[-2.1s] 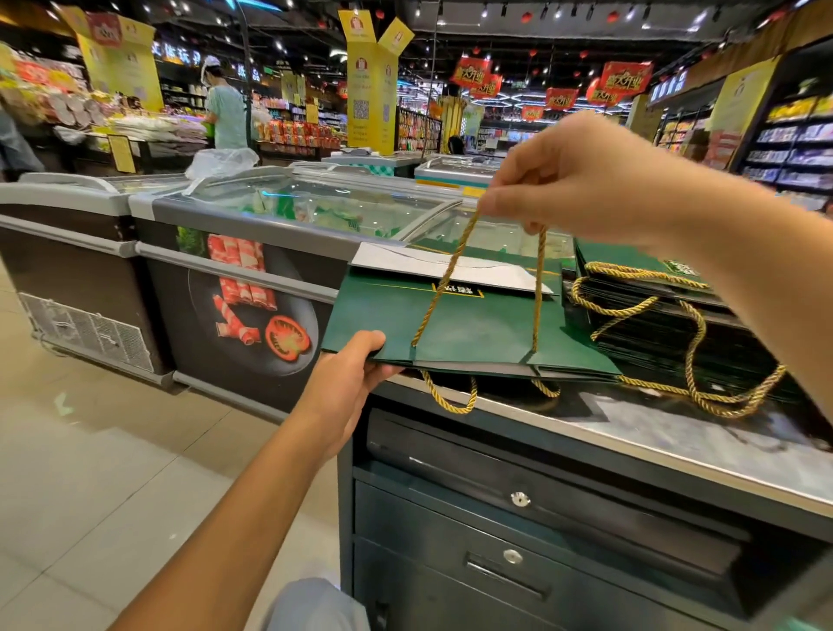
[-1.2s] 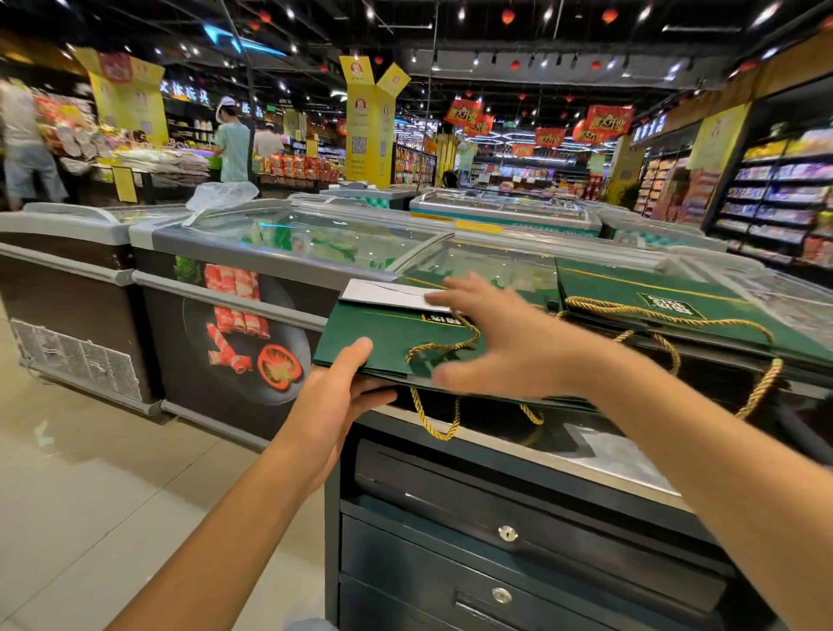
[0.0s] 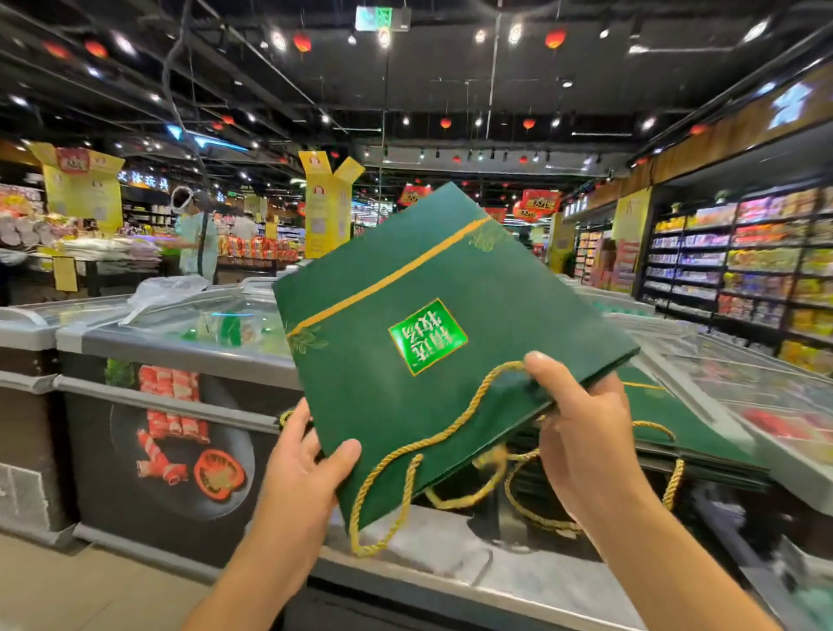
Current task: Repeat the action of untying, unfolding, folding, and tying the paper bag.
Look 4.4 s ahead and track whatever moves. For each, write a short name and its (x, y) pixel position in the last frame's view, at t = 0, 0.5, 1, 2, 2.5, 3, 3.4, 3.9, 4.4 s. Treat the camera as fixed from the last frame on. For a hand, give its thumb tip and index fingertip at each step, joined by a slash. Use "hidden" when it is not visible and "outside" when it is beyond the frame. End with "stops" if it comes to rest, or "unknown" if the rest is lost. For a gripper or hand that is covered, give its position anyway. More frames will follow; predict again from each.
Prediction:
green paper gift bag with gold rope handles: (442, 338) (539, 344) (605, 376) (582, 396) (582, 415) (595, 398) stops
green paper gift bag with gold rope handles: (363, 396) (363, 396) (363, 396) (363, 396) (363, 396) (363, 396) (363, 396) (396, 395) (365, 406)
left hand: (355, 446)/(343, 395) (460, 370)/(438, 326) (539, 383)/(521, 352) (574, 398)/(563, 375) (572, 413)/(563, 387) (429, 385)/(434, 389) (334, 435)/(340, 408) (328, 419)/(338, 395) (280, 450)/(299, 425)
right hand: (537, 358)/(554, 331) (645, 390)/(649, 357) (712, 410)/(713, 393) (596, 401)/(602, 381) (592, 421)/(599, 394) (519, 373)/(518, 371) (398, 445)/(403, 412) (422, 422)/(420, 425) (412, 472)/(399, 430)

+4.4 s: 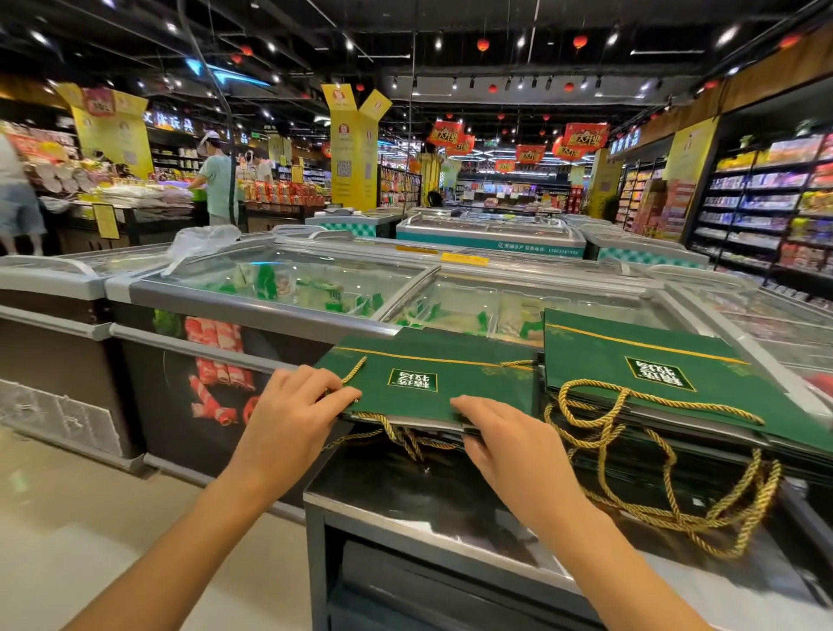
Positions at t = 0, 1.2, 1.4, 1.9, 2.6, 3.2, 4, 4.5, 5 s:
green paper gift bag with gold rope handles: (416, 380) (424, 430) (428, 431) (432, 435) (430, 437) (434, 438) (442, 439) (439, 447) (433, 440)
left hand: (330, 421)/(348, 396) (383, 397)/(362, 388) (388, 400)/(389, 401) (459, 500)/(471, 498) (467, 506)/(474, 509) (477, 485)/(492, 482) (482, 498)/(494, 495) (479, 513)/(493, 498) (450, 503)/(466, 471)
right hand: (466, 450)/(452, 406) (485, 550)/(492, 501) (487, 548)/(494, 500) (507, 549)/(496, 502) (504, 538)/(496, 503) (514, 512)/(498, 500) (488, 520)/(496, 516) (512, 588)/(510, 596) (498, 488)/(480, 462)

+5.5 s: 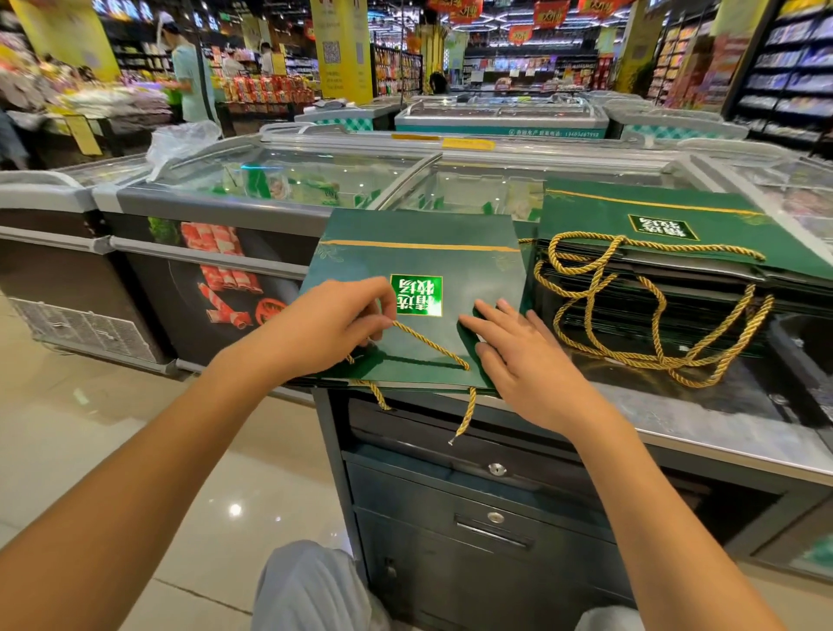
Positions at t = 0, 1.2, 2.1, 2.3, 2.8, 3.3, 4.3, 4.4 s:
green paper gift bag with gold rope handles: (416, 295) (413, 294) (414, 295) (413, 293) (406, 293) (428, 158) (380, 309) (392, 310)
left hand: (387, 323)/(391, 324) (381, 167)/(388, 154) (293, 360)/(293, 339) (296, 358)/(297, 336) (245, 323)/(296, 317) (337, 371)/(364, 362) (277, 353)/(286, 326) (288, 347)/(298, 323)
right hand: (482, 340)/(461, 311) (483, 338)/(459, 310) (475, 337)/(459, 319) (397, 386)/(404, 317) (398, 347)/(375, 296) (486, 166)/(460, 184) (429, 390)/(427, 397) (427, 361)/(422, 357)

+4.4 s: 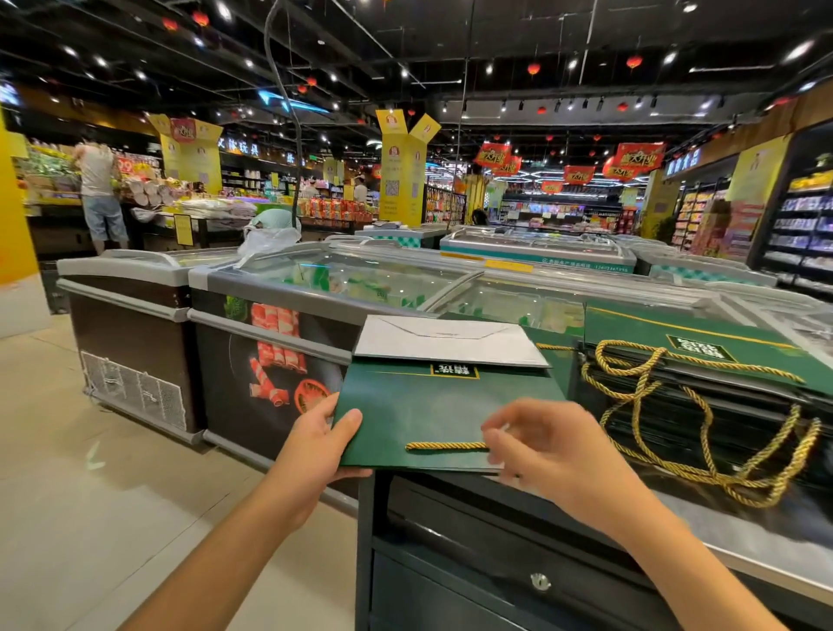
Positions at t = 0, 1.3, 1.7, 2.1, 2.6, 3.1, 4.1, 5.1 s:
green paper gift bag with gold rope handles: (452, 390) (477, 398) (475, 408) (482, 408) (485, 403) (471, 399) (476, 249) (517, 262)
left hand: (356, 411)/(368, 392) (447, 404)/(461, 381) (448, 405)/(460, 382) (448, 405)/(461, 380) (449, 410)/(456, 384) (378, 405)/(373, 401) (406, 373)/(415, 377) (430, 381)/(420, 315)
right hand: (488, 436)/(482, 432) (463, 443)/(468, 446) (459, 368)/(462, 374) (488, 301)/(492, 311) (505, 332)/(503, 338) (492, 401)/(488, 371) (521, 270)/(503, 250) (635, 287)/(658, 282)

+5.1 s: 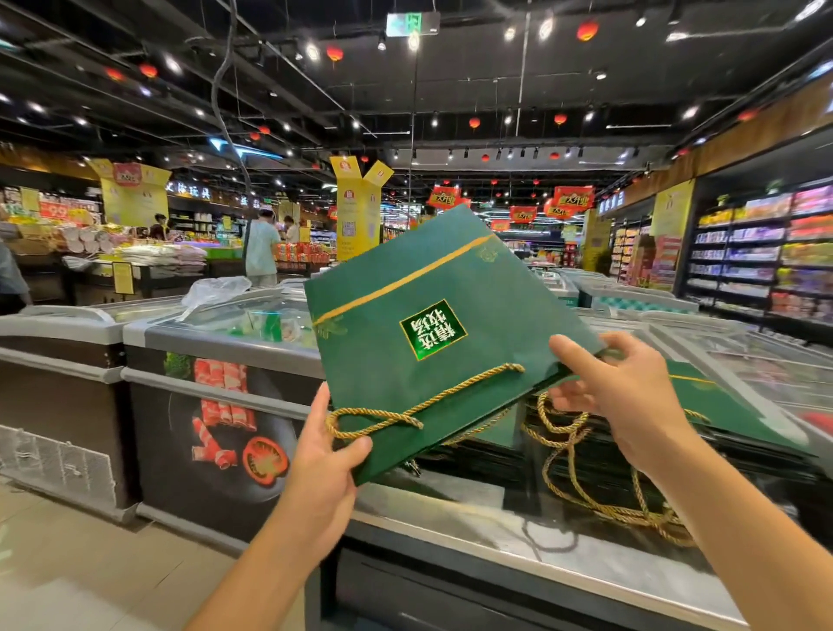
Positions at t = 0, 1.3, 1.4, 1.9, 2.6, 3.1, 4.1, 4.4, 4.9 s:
green paper gift bag with gold rope handles: (440, 333) (638, 371) (638, 371) (626, 377) (623, 406) (630, 385) stops
green paper gift bag with gold rope handles: (426, 396) (426, 396) (426, 396) (426, 396) (426, 396) (426, 396) (427, 415) (422, 431) (420, 437)
left hand: (371, 446)/(357, 380) (569, 374)/(548, 355) (567, 373)/(548, 358) (608, 366)/(596, 345) (606, 408)/(597, 380) (471, 362)/(476, 368) (350, 452)/(367, 436) (337, 483)/(353, 465) (318, 451)/(351, 429)
right hand: (553, 344)/(575, 337) (733, 400)/(753, 384) (732, 401)/(748, 388) (633, 377)/(640, 357) (624, 415)/(630, 386) (514, 369)/(508, 357) (451, 478)/(452, 452) (460, 503)/(463, 481) (491, 516)/(488, 488)

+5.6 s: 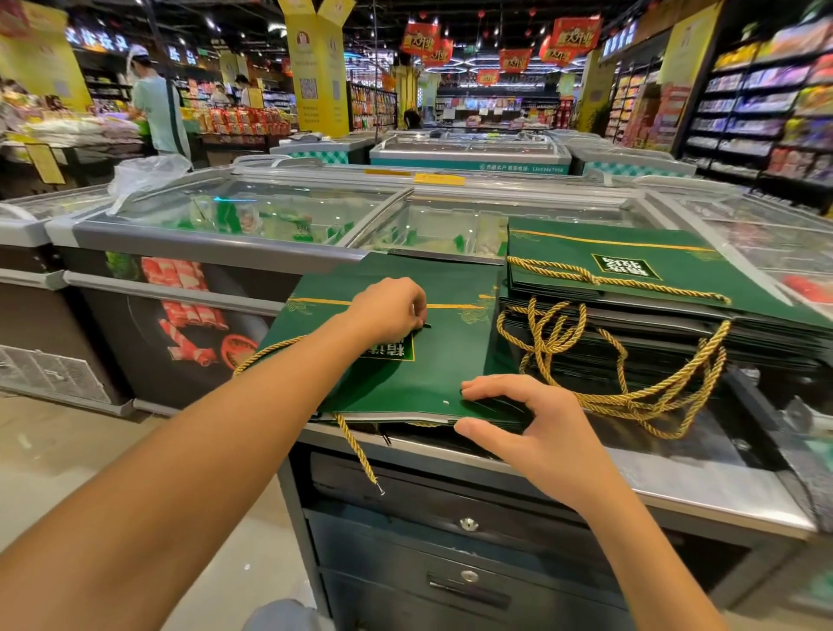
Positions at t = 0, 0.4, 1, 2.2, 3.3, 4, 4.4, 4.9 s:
green paper gift bag with gold rope handles: (393, 346) (387, 349) (388, 372) (394, 381) (396, 383) (394, 373) (388, 376) (390, 384)
left hand: (415, 319)/(422, 322) (423, 360)/(428, 363) (428, 384)/(439, 384) (439, 395)/(458, 389) (444, 393)/(457, 395) (387, 392)/(402, 360) (356, 381)/(355, 381) (347, 313)/(356, 310)
right hand: (463, 427)/(463, 395) (466, 422)/(462, 397) (469, 415)/(463, 403) (478, 402)/(481, 392) (466, 457)/(475, 470) (466, 399)/(450, 379) (457, 389)/(436, 370) (455, 388)/(433, 367)

